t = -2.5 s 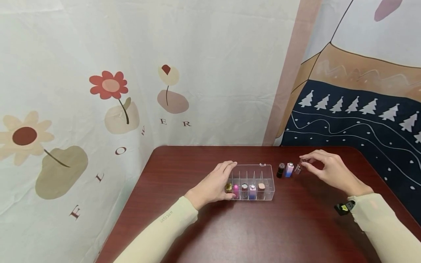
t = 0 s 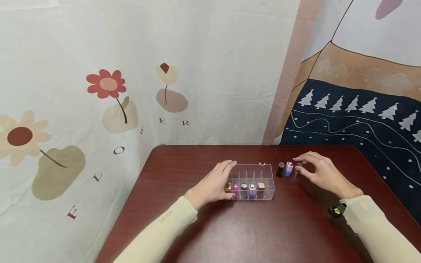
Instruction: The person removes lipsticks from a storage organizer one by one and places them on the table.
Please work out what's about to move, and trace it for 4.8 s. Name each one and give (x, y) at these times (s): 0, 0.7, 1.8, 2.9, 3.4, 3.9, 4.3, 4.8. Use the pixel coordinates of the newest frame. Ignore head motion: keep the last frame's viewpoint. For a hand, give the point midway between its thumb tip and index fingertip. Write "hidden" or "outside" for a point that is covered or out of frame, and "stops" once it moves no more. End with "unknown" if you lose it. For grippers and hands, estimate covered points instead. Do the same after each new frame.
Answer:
right hand: (290, 166) (265, 180) (254, 188) (254, 188) (254, 188) (255, 187) (255, 185) (255, 182)

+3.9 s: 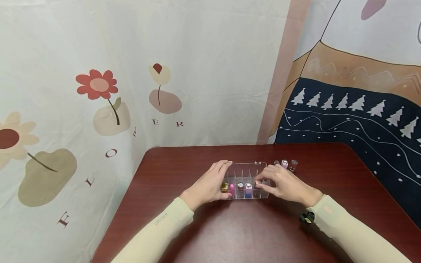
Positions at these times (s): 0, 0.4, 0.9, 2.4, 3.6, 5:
square rose-gold and brown lipstick: (257, 187) (257, 185) (257, 183) (266, 172) (281, 167) (301, 167)
right hand: (251, 185) (251, 183) (252, 181) (262, 170) (279, 164) (298, 164)

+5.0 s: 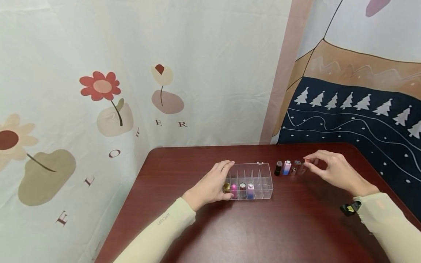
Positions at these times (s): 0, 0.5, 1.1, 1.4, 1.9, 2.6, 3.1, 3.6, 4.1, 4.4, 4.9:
right hand: (301, 164) (303, 164) (302, 165) (301, 164) (301, 163) (301, 161) (296, 161) (292, 162) (288, 164) (285, 166) (280, 168)

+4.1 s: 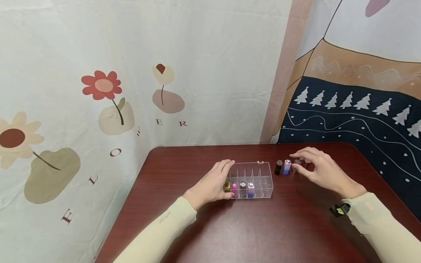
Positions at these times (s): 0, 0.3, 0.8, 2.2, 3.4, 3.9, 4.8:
right hand: (288, 163) (285, 165) (280, 167) (254, 180) (242, 188) (244, 188) (245, 184)

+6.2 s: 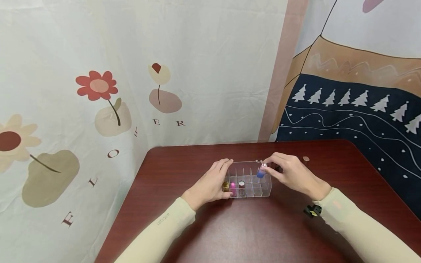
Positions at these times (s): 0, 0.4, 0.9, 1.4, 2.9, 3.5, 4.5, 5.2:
pink and blue gradient lipstick: (262, 171) (268, 167) (277, 164) (281, 167) (279, 175) stops
right hand: (258, 170) (264, 166) (273, 163) (276, 165) (274, 172) (274, 173) (274, 169) (255, 173)

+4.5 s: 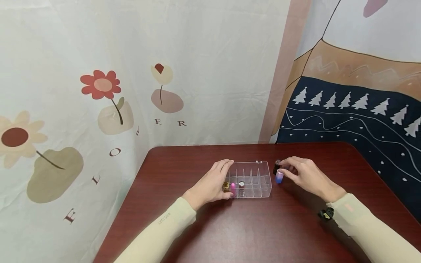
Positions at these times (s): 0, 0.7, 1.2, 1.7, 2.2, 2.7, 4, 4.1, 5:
dark lipstick with round silver top: (241, 188) (241, 188) (241, 188) (241, 188) (242, 189) (241, 188) (243, 183) (243, 182) (248, 178)
right hand: (274, 170) (256, 173) (244, 181) (236, 185) (234, 185) (234, 186) (236, 180) (236, 180) (244, 173)

